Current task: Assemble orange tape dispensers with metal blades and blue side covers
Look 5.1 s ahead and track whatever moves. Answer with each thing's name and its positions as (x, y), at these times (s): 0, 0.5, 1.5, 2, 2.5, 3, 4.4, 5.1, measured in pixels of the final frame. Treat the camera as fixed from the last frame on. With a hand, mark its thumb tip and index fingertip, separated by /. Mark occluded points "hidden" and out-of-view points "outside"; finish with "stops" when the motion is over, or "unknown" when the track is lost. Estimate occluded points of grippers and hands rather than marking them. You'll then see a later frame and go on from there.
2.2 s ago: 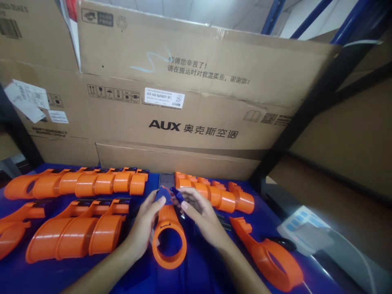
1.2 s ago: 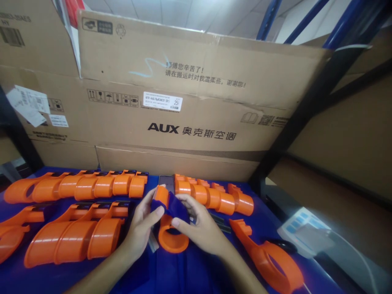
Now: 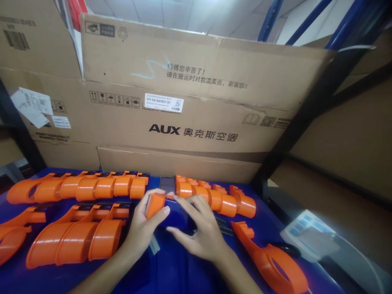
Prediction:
orange tape dispenser: (160, 208) (187, 213) (164, 201) (154, 184) (152, 185) (150, 187) (137, 186) (137, 186)
orange tape dispenser: (183, 187) (183, 187) (183, 187) hidden hidden hidden (183, 183) (158, 212)
blue cover plate: (176, 216) (190, 193) hidden hidden hidden hidden hidden hidden
left hand: (167, 206)/(161, 190) (185, 248)/(173, 195) (174, 213)/(162, 186) (170, 207)/(160, 197) (181, 226)/(176, 219) (190, 235)/(186, 226) (174, 215)/(174, 214) (154, 194)/(160, 191)
right hand: (172, 226)/(174, 195) (200, 193)/(184, 199) (171, 218)/(174, 188) (161, 197)/(152, 170) (159, 197)/(150, 173) (156, 199)/(146, 177) (187, 195)/(179, 175) (183, 195)/(177, 185)

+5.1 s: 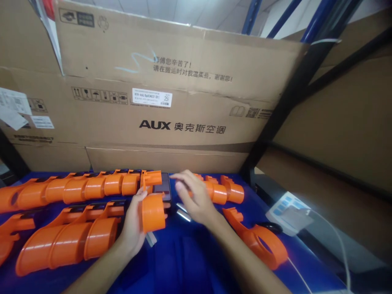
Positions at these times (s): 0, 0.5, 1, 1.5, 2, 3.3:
orange tape dispenser: (153, 206) (154, 211) (152, 219) (157, 221) (154, 225) (159, 225)
metal blade: (182, 207) (182, 207) (184, 212) (182, 191) (180, 181) (178, 184)
left hand: (148, 189)/(154, 187) (151, 192)/(156, 194) (155, 194)/(157, 198) (158, 196)/(155, 193) (157, 195)/(155, 190) (158, 193)/(155, 188)
right hand: (176, 188)/(170, 179) (185, 211)/(184, 204) (196, 212)/(193, 215) (189, 189)/(190, 191) (186, 182)/(185, 176) (180, 186)/(180, 183)

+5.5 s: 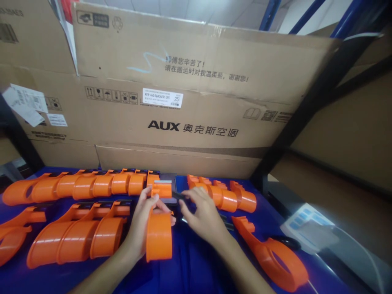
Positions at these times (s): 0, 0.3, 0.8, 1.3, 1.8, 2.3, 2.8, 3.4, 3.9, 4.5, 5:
orange tape dispenser: hidden (169, 237) (170, 242) (163, 237) (165, 237) (165, 241) (165, 239) (167, 241) (168, 240) (166, 254) (170, 253)
black roller: (179, 195) (180, 192) (170, 197) (164, 193) (165, 193) (167, 197) (166, 195) (167, 196) (166, 196) (176, 207) hidden
small blue side cover: hidden hidden hidden hidden (193, 203) (190, 197) (179, 202) (178, 203) (176, 205) (187, 215) (174, 207)
right hand: (182, 200)/(180, 197) (188, 196)/(184, 188) (181, 202)/(175, 191) (183, 208)/(185, 212) (186, 200)/(186, 203) (187, 195)/(189, 192) (180, 202)/(182, 204) (180, 204)/(182, 211) (177, 205)/(181, 212) (190, 201)/(178, 188) (179, 202)/(178, 197)

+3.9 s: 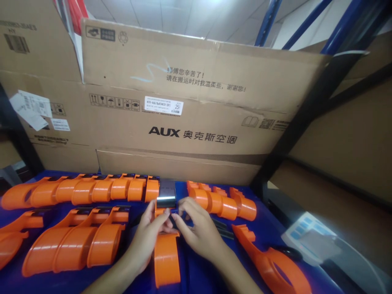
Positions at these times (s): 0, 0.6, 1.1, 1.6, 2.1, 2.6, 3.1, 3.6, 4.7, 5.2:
orange tape dispenser: (167, 249) (165, 264) (170, 263) (152, 234) (155, 241) (155, 245) (169, 236) (176, 240) (176, 228) (175, 229)
black roller: (166, 203) (176, 214) hidden hidden hidden hidden hidden hidden hidden hidden
small blue side cover: (175, 212) (186, 223) (173, 215) (138, 189) (141, 192) (141, 195) (156, 197) (159, 200) (159, 200) (158, 203)
blue cover plate: hidden hidden hidden hidden hidden hidden (183, 202) (185, 203) (173, 201) (175, 204)
left hand: (170, 207)/(166, 202) (178, 221)/(180, 211) (181, 215)/(183, 207) (141, 188)/(155, 195) (142, 191)/(160, 198) (142, 193)/(163, 206) (157, 197)/(164, 193) (163, 200)/(167, 197) (161, 200)/(158, 193) (160, 205)/(156, 189)
right hand: (177, 213)/(180, 219) (189, 208)/(177, 195) (179, 209)/(177, 204) (172, 227)/(165, 229) (164, 259)/(155, 261) (159, 242)/(159, 241) (196, 196)/(194, 193) (191, 194)/(191, 193) (179, 208)/(175, 197) (178, 214)/(175, 196)

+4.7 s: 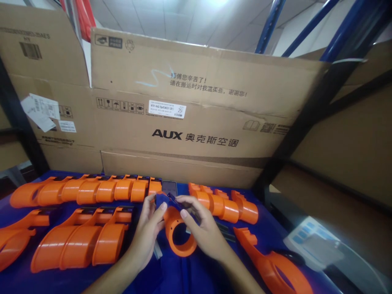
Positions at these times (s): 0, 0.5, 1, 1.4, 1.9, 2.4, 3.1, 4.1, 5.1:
orange tape dispenser: (179, 229) (180, 229) (162, 210) (161, 209) (181, 237) (173, 212) (193, 194) stops
orange tape dispenser: (200, 197) (200, 197) (200, 197) (200, 197) (200, 197) (200, 197) (200, 197) (200, 197) (219, 189)
black roller: hidden hidden hidden hidden (161, 194) (145, 190) hidden hidden hidden
blue cover plate: (175, 202) (178, 205) (177, 218) (177, 218) (176, 201) (155, 198) hidden hidden hidden
left hand: (164, 201)/(161, 194) (163, 205)/(159, 190) (169, 207)/(161, 192) (167, 206)/(159, 194) (163, 205)/(165, 192) (147, 191)/(153, 195) (156, 197)/(170, 198) (157, 198)/(170, 202) (164, 202)/(170, 205)
right hand: (182, 209)/(178, 198) (181, 214)/(178, 198) (176, 227)/(175, 199) (175, 228)/(174, 199) (187, 205)/(178, 212) (179, 246)/(183, 202) (188, 197)/(194, 183) (203, 208)/(199, 183) (209, 198)/(209, 178)

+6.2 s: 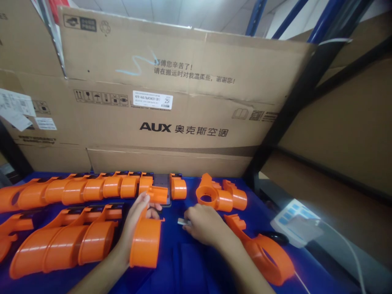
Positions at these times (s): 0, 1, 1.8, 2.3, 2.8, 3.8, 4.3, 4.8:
orange tape dispenser: (147, 233) (147, 242) (148, 243) (154, 242) (155, 240) hidden hidden (144, 237)
metal blade: (183, 221) (183, 190) (181, 194) (176, 191) (172, 191) hidden hidden (153, 187)
left hand: (151, 195)/(154, 204) (156, 198)/(159, 201) (155, 197)/(161, 208) (158, 200)/(161, 199) (158, 199)/(161, 203) unknown
right hand: (187, 222)/(189, 223) (182, 190)/(180, 193) (180, 192)/(177, 196) (181, 189)/(180, 184) (185, 190)/(181, 197) (172, 204)/(165, 198) (166, 218)/(160, 214) (173, 210)/(169, 208)

